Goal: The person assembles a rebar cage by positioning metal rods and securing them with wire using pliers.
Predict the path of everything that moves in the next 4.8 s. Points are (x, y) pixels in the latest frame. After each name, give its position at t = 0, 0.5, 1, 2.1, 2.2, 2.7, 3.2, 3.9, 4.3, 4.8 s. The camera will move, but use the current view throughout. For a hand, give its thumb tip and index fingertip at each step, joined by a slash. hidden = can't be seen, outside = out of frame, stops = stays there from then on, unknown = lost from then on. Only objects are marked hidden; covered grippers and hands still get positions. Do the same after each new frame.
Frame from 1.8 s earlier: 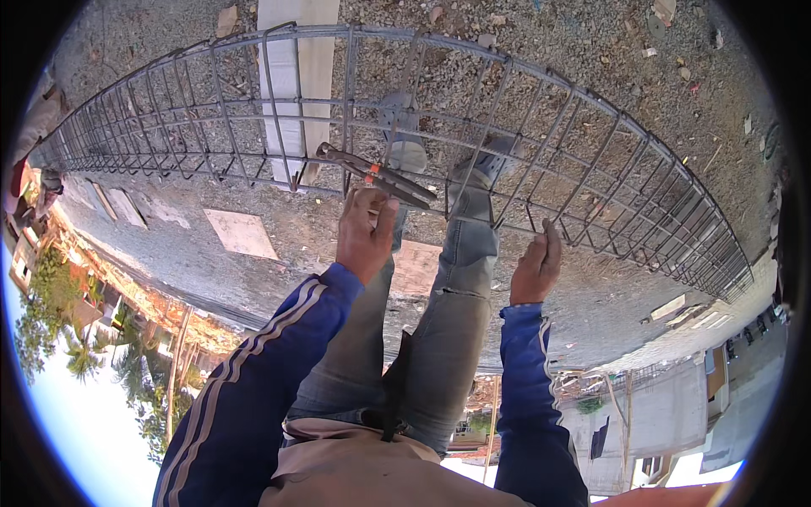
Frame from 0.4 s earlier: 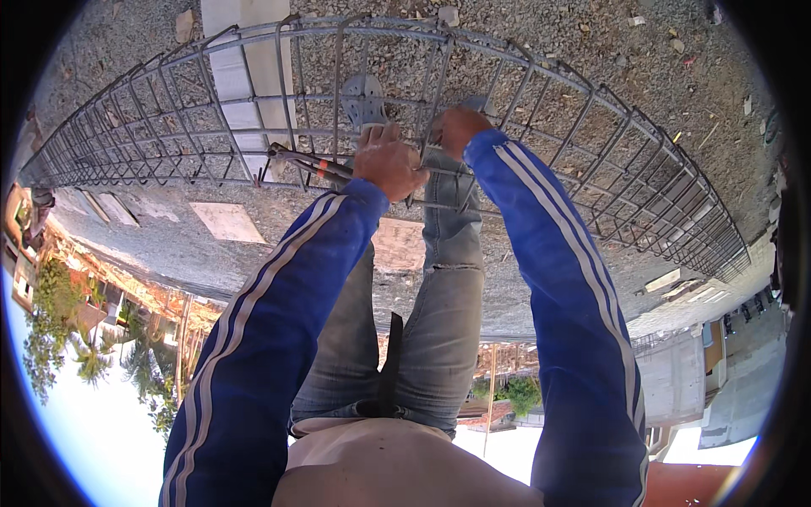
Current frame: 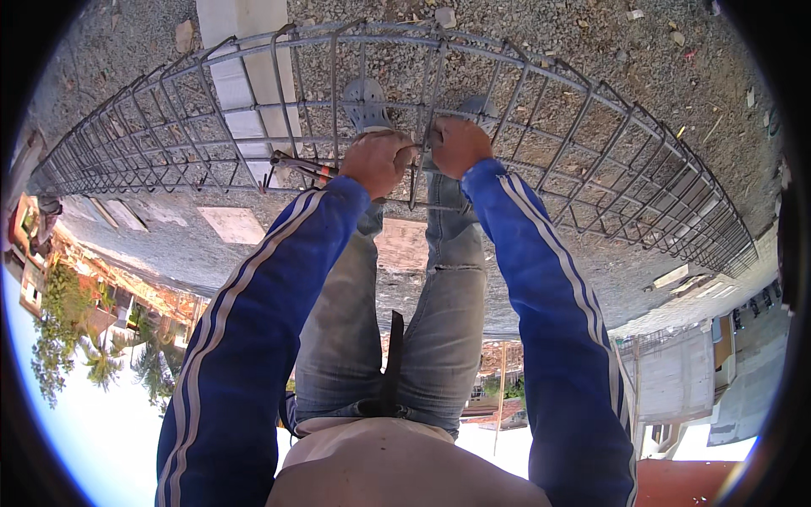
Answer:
pliers with orange bands: (317, 170) (317, 170) (317, 170) (317, 170) (317, 170) (317, 170) (317, 170) (364, 184) (423, 220) (428, 209)
thin tie wire: (421, 144) (427, 137) (420, 136) (419, 151) (418, 152) (423, 173) (411, 167) (477, 242) (479, 254) (481, 270)
left hand: (412, 154)/(408, 147) (420, 136)/(407, 136) (408, 139)/(404, 136) (426, 138)/(422, 153) (427, 138)/(424, 152) (432, 155)/(421, 157) (394, 146)/(383, 146) (390, 189)/(369, 187) (464, 187)/(454, 196) (461, 171)/(465, 180)
right hand: (437, 138)/(440, 138) (435, 135)/(435, 141) (430, 130)/(435, 137) (421, 164)/(431, 158) (420, 164)/(432, 157) (419, 182)/(422, 179) (432, 176)/(431, 181) (369, 242)/(377, 225) (431, 259)/(431, 255) (449, 231)/(439, 230)

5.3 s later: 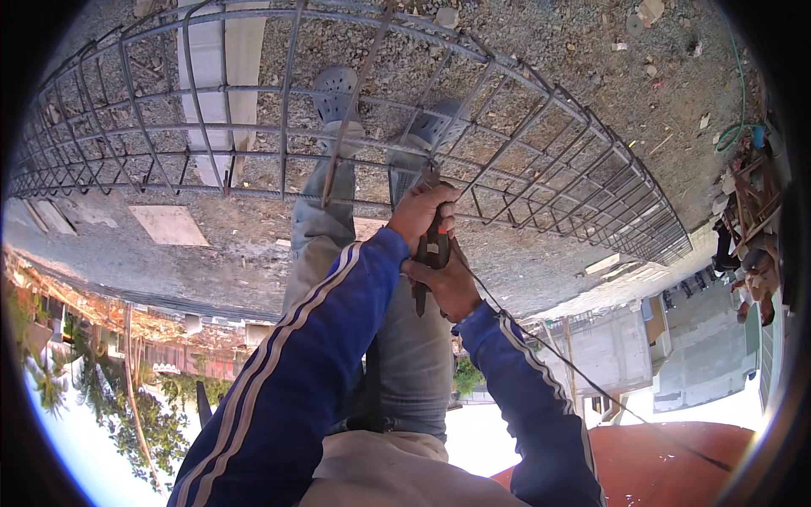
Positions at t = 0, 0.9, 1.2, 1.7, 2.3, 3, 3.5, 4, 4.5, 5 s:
pliers with orange bands: (436, 233) (473, 200) (482, 215) (465, 223) (459, 226) (451, 215) (416, 327) (284, 429) (153, 426) (64, 337)
thin tie wire: (488, 294) hidden hidden hidden hidden hidden hidden hidden hidden (63, 410)
left hand: (454, 189)/(454, 194) (467, 160)/(466, 167) (482, 175)/(479, 189) (474, 187)/(466, 200) (460, 186)/(471, 204) (472, 184)/(467, 211) (395, 315)/(413, 311) (260, 443)/(262, 429) (161, 437)/(164, 430) (73, 394)/(78, 391)
right hand: (407, 267)/(420, 252) (496, 250)/(511, 226) (495, 266)/(505, 240) (462, 274)/(467, 264) (463, 264)/(457, 273) (439, 275)/(451, 272) (422, 341)/(412, 325) (284, 426)/(290, 411) (170, 426)/(168, 417) (77, 345)/(81, 332)

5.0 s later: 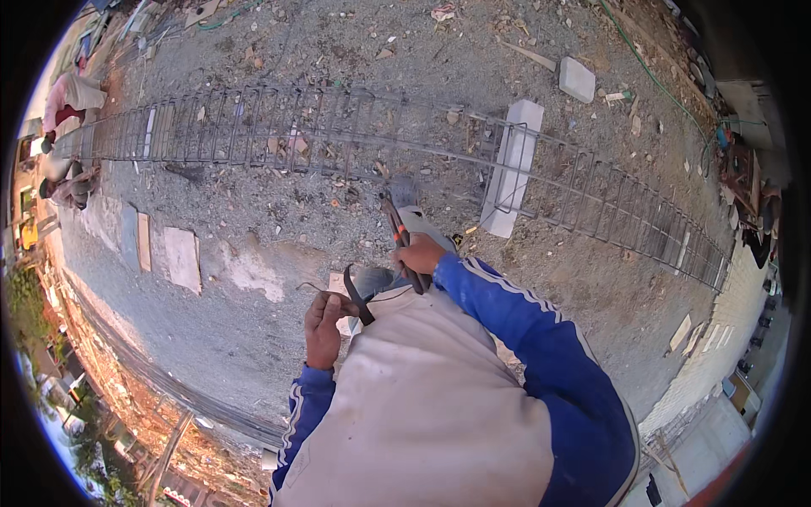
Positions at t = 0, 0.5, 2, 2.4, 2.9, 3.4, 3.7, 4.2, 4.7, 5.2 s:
pliers with orange bands: (400, 233) (406, 167) (508, 177) (479, 199) (477, 198) (483, 184) (483, 184) (483, 184) (483, 184) (475, 193)
thin tie wire: (313, 288) hidden hidden hidden (459, 288) (465, 192) (502, 168) (489, 183) (501, 191) (506, 193)
left hand: (338, 298)/(350, 303) (282, 238)/(286, 252) (388, 237)/(396, 250) (370, 234)/(376, 248) (431, 261)/(437, 270) (466, 187)/(471, 199) (460, 169)/(457, 176) (449, 196)/(444, 189) (465, 196)/(453, 199) (463, 188)/(463, 199)
right hand: (395, 258)/(402, 256) (391, 183)/(403, 185) (493, 179)/(502, 186) (467, 202)/(475, 198) (485, 211)/(488, 195) (476, 196)/(468, 193) (513, 172)/(510, 171) (497, 187)/(495, 187) (506, 195)/(503, 195) (511, 199)/(507, 197)

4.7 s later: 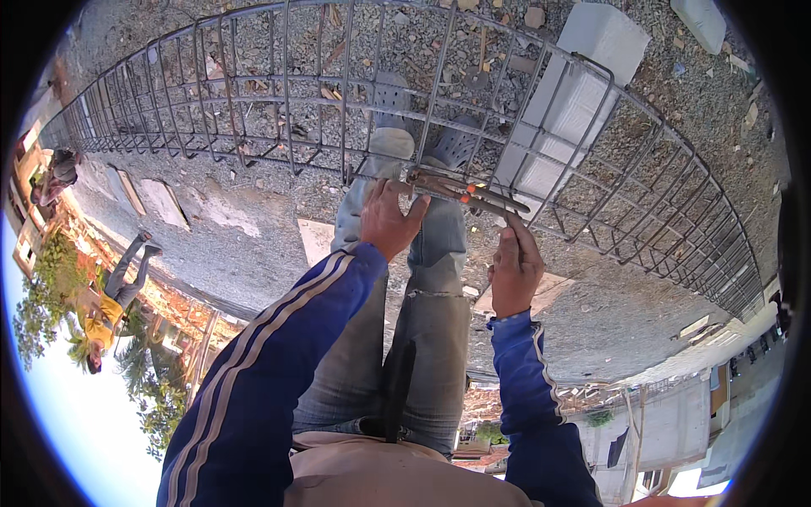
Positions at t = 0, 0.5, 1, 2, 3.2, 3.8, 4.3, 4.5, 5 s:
pliers with orange bands: (466, 193) (451, 204) (294, 162) (263, 146) stops
thin tie wire: (503, 213) (511, 222) (474, 227) (444, 231) (418, 209) (408, 186) (414, 191) (412, 187) (415, 196)
left hand: (433, 202)/(413, 195) (434, 178)/(437, 192) (304, 171)/(287, 169) (302, 181)/(302, 180) (395, 222)/(398, 219) (402, 172)/(401, 169) (407, 187)/(408, 183) (406, 186)/(418, 178) (406, 193)/(404, 182)
right hand: (508, 234)/(506, 219) (515, 244)/(512, 228) (479, 262)/(479, 249) (456, 248)/(462, 239) (428, 183)/(430, 181) (408, 198)/(414, 199) (406, 197)/(414, 195) (401, 193)/(415, 189) (405, 208)/(412, 202)

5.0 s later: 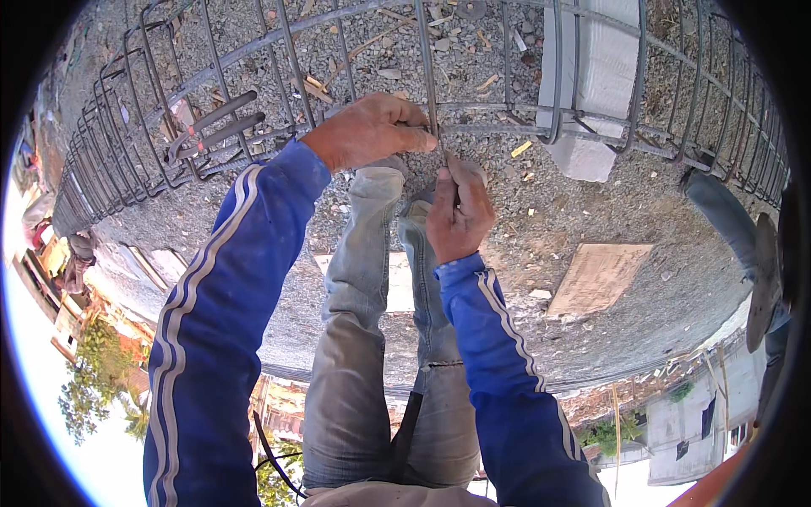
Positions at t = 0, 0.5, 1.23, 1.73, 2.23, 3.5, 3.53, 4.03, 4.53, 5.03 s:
pliers with orange bands: (205, 134) (205, 134) (227, 148) (524, 238) (476, 232) (417, 182) (407, 210) (428, 244) (432, 237) (459, 259)
thin tie wire: (442, 152) (429, 163) (436, 154) (441, 148) (433, 167) hidden hidden hidden hidden hidden
left hand: (426, 146)/(419, 139) (403, 137)/(405, 116) (189, 173)/(214, 185) (437, 174)/(448, 185) (413, 198)/(418, 219) (450, 178)/(435, 187) (445, 177)/(430, 190) (440, 175)/(437, 207) (458, 202)/(452, 240) (485, 199)/(476, 223)
right hand: (433, 175)/(440, 161) (435, 183)/(441, 172) (261, 194)/(272, 157) (497, 299)/(515, 253) (472, 291)/(482, 245) (403, 236)/(403, 221) (393, 255)/(388, 245) (422, 291)/(430, 269) (393, 323)/(405, 319) (431, 317)/(456, 278)

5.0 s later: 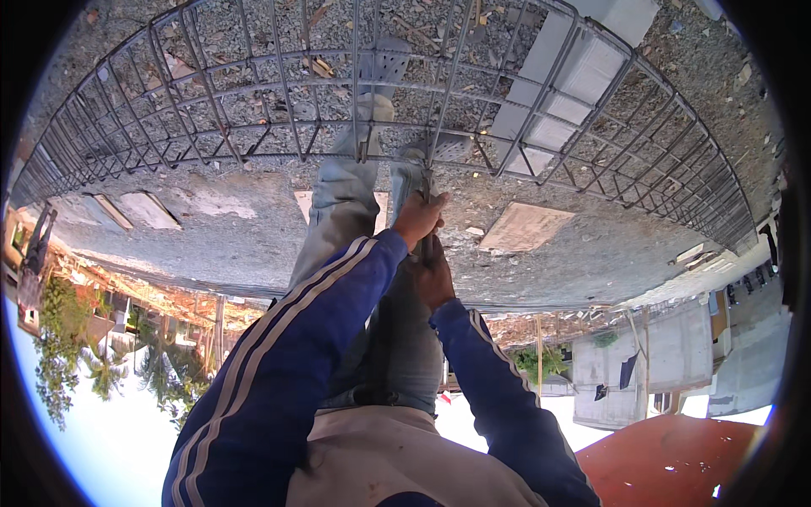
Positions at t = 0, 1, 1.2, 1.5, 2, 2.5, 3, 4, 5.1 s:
pliers with orange bands: (427, 228) (420, 211) (410, 185) (409, 204) (417, 213) (415, 209) (422, 223) (422, 227) (402, 149)
left hand: (446, 193)/(438, 206) (435, 174)/(427, 194) (433, 164)/(422, 178) (420, 179)/(423, 187) (419, 185)/(429, 203) (434, 186)/(419, 205) (425, 191)/(431, 209) (416, 203)/(405, 208) (398, 174)/(412, 177)
right hand: (410, 260)/(423, 237) (403, 231)/(423, 221) (400, 192)/(412, 185) (391, 235)/(387, 232) (406, 234)/(397, 240) (385, 250)/(389, 249) (409, 249)/(402, 248) (411, 244)/(401, 247) (423, 178)/(428, 150)

